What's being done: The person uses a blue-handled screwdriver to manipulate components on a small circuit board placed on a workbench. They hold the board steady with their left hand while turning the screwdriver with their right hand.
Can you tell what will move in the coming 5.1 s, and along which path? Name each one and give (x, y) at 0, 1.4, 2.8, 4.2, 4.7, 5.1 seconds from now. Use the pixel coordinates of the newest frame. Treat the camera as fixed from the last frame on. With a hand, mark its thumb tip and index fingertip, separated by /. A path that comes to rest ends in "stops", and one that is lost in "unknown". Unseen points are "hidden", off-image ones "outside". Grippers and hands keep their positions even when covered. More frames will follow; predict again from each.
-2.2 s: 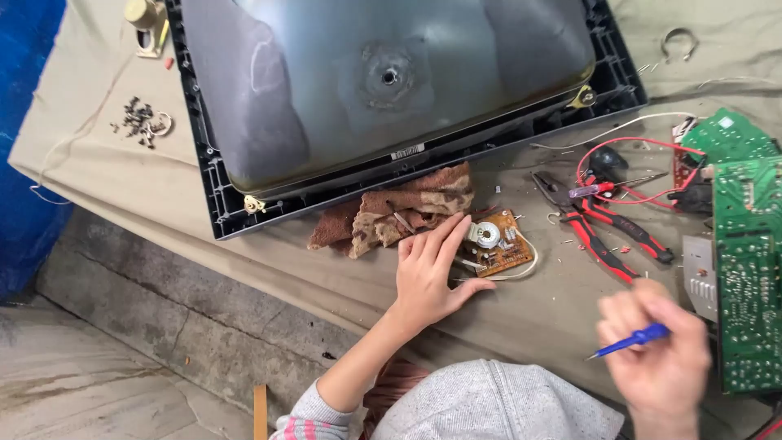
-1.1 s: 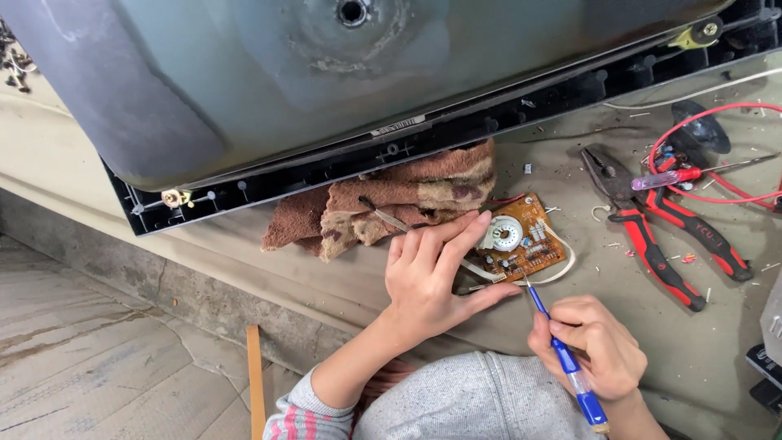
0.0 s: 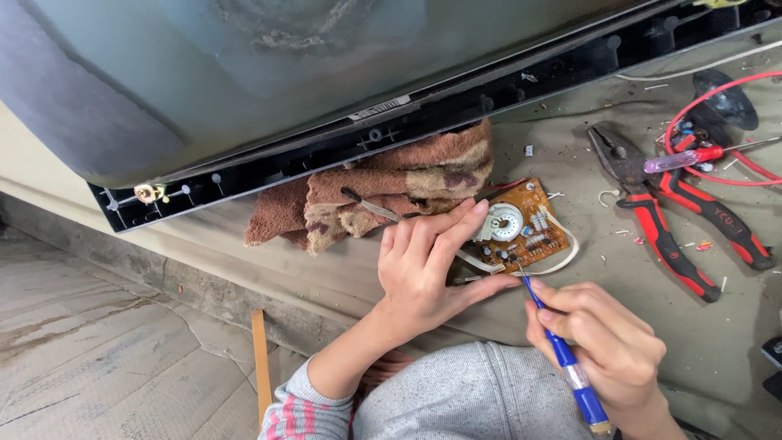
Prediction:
blue-handled screwdriver: (563, 353) (574, 350) (575, 351) (586, 359) (594, 365) (580, 354)
right hand: (526, 305)/(544, 318) (526, 298)/(549, 312) (529, 300)/(554, 315) (539, 307)/(565, 319) (550, 305)/(574, 317) (536, 304)/(556, 313)

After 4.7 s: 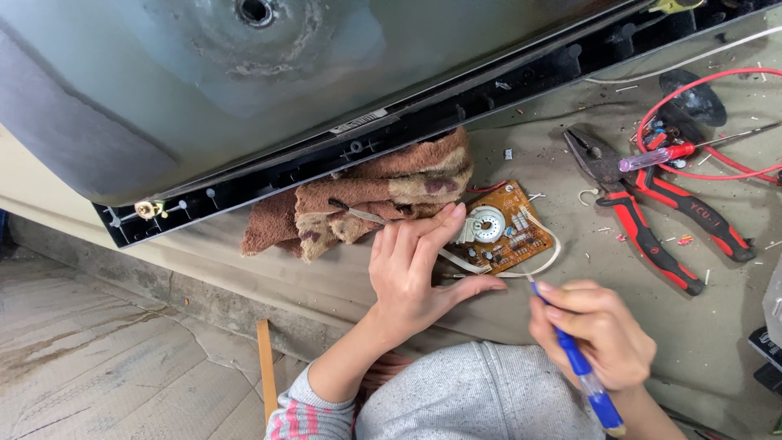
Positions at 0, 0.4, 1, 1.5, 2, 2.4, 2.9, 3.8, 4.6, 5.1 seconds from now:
blue-handled screwdriver: (575, 358) (562, 348) (556, 344) (548, 345) (594, 383) (549, 316) (541, 309) (633, 361) (592, 336) (585, 334)
small brown circuit board with white socket: (500, 231) (492, 234) (490, 233) (492, 232) (488, 234) (476, 239) (469, 245) (481, 241) (502, 232) (504, 229)
left hand: (508, 279)/(456, 213) (503, 282)/(448, 219) (501, 282)/(449, 217) (502, 278)/(449, 217) (499, 281)/(447, 218) (491, 290)/(440, 220) (486, 295)/(435, 225) (497, 288)/(443, 224) (511, 284)/(453, 221) (512, 280)/(455, 215)
right hand: (533, 302)/(555, 312) (520, 301)/(538, 309) (514, 297)/(536, 309) (511, 293)/(535, 312) (586, 331)/(578, 303) (530, 268)/(511, 259) (522, 264)/(512, 259) (612, 346)/(583, 306) (547, 293)/(569, 311) (539, 288)/(569, 308)

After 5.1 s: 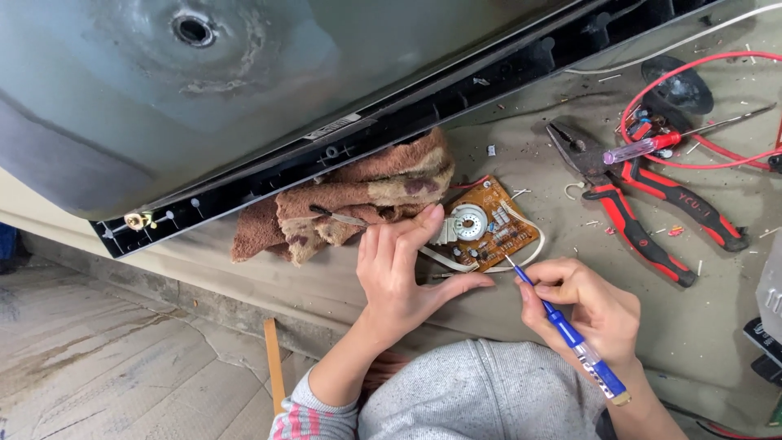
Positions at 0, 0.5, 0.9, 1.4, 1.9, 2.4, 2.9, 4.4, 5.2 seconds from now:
blue-handled screwdriver: (567, 331) (570, 333) (552, 333) (526, 335) (544, 347) (549, 343) (555, 345) (549, 354) (541, 347)
small brown circuit board with white socket: (484, 227) (485, 227) (482, 228) (479, 227) (476, 228) (482, 230) (487, 232) (492, 245) (485, 240)
left hand: (494, 278)/(433, 215) (494, 277)/(433, 215) (491, 278)/(432, 216) (492, 274)/(427, 218) (486, 273)/(425, 220) (487, 287)/(483, 268) (490, 281)/(497, 260) (484, 293)/(499, 271) (493, 283)/(481, 272)
right hand: (521, 286)/(551, 306) (525, 289)/(555, 307) (514, 295)/(538, 308) (496, 298)/(517, 304) (509, 306)/(528, 316) (517, 300)/(536, 311) (520, 303)/(541, 316) (519, 310)/(538, 325) (511, 308)/(531, 319)

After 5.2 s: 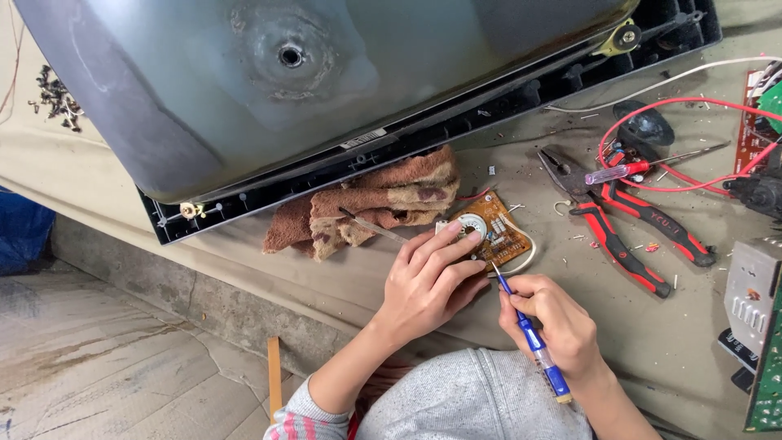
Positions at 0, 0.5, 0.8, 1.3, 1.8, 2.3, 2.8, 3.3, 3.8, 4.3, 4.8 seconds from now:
blue-handled screwdriver: (530, 334) (531, 343) (535, 337) (551, 329) (548, 322) (552, 317) (544, 323) (546, 324) (552, 322) (548, 322) (539, 324)
left hand: (490, 274)/(479, 261) (485, 270)/(476, 262) (483, 269)/(474, 254) (481, 273)/(493, 261) (480, 268)/(494, 255) (481, 264)/(495, 255) (482, 269)/(495, 257) (481, 268)/(502, 255) (481, 267)/(494, 255) (482, 268)/(471, 258) (479, 269)/(464, 262)
right hand: (505, 298)/(523, 309) (501, 304)/(521, 315) (506, 299)/(527, 310) (520, 290)/(537, 304) (515, 287)/(532, 299) (516, 286)/(537, 300) (513, 289)/(532, 298) (514, 285)/(531, 296) (515, 285)/(534, 296) (515, 288)/(532, 298) (510, 290)/(531, 306)

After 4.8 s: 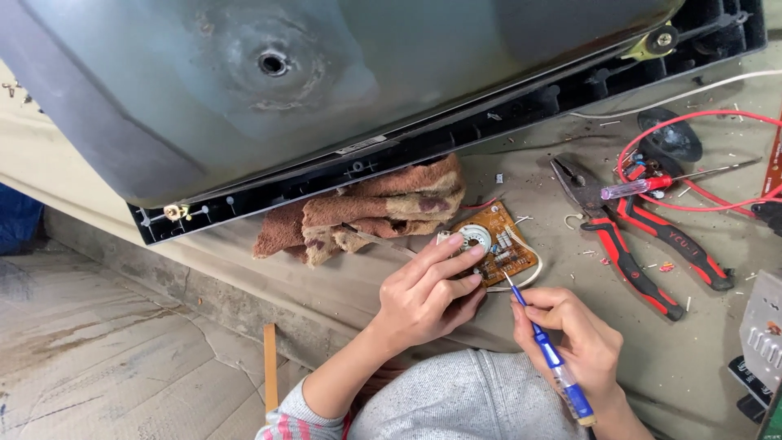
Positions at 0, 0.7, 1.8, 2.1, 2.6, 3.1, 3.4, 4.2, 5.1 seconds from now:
blue-handled screwdriver: (547, 350) (557, 351) (581, 348) (576, 341) (579, 341) (581, 339) (582, 338) (546, 341) (529, 341)
small brown circuit board with white socket: (489, 247) (486, 249) (481, 256) (482, 252) (488, 248) (489, 249) (486, 248) (479, 249) (462, 251)
left hand: (486, 289)/(470, 281) (483, 293)/(470, 283) (477, 296)/(456, 234) (475, 287)/(459, 231) (482, 282)/(467, 229) (480, 278)/(470, 231) (478, 279)/(467, 231) (475, 277)/(461, 232) (464, 280)/(451, 234)
right hand: (517, 311)/(539, 330) (524, 312)/(538, 327) (542, 306)/(558, 321) (539, 301)/(557, 318) (543, 299)/(559, 313) (544, 300)/(561, 315) (544, 298)/(562, 314) (523, 297)/(542, 315) (520, 288)/(532, 314)

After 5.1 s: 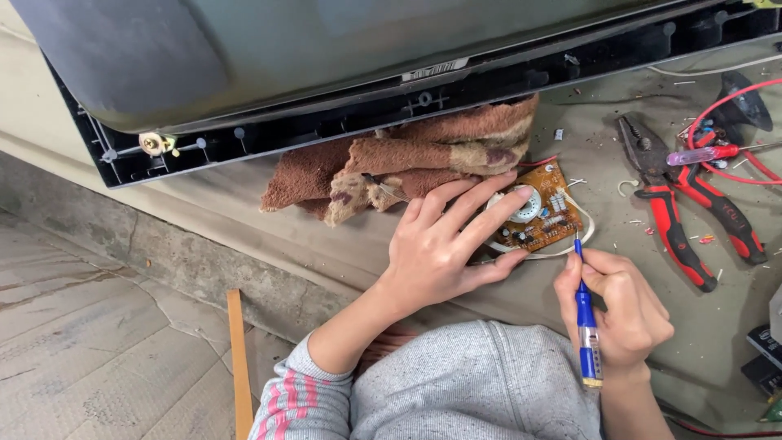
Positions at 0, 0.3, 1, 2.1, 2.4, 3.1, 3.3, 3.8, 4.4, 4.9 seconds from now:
blue-handled screwdriver: (584, 310) (600, 317) (641, 300) (632, 304) (623, 299) (634, 298) (636, 298) (663, 316) (651, 325) (638, 320)
small brown circuit board with white socket: (533, 210) (537, 211) (564, 215) (575, 215) (576, 216) (578, 218) (580, 219) (579, 226) (559, 239) (561, 240)
left hand: (529, 243)/(524, 190) (532, 244)/(527, 188) (555, 249)/(548, 189) (553, 247)/(566, 191) (556, 249)/(568, 190) (558, 252)/(571, 193) (558, 252)/(572, 193) (559, 269)/(568, 192) (496, 283)/(497, 249) (524, 275)/(507, 270)
right hand: (576, 254)/(587, 282) (582, 261)/(596, 278) (602, 251)/(622, 274) (595, 253)/(606, 268) (597, 249)/(600, 265) (605, 249)/(610, 266) (605, 249)/(610, 266) (637, 260)/(643, 264) (592, 278)/(625, 252) (582, 279)/(626, 244)

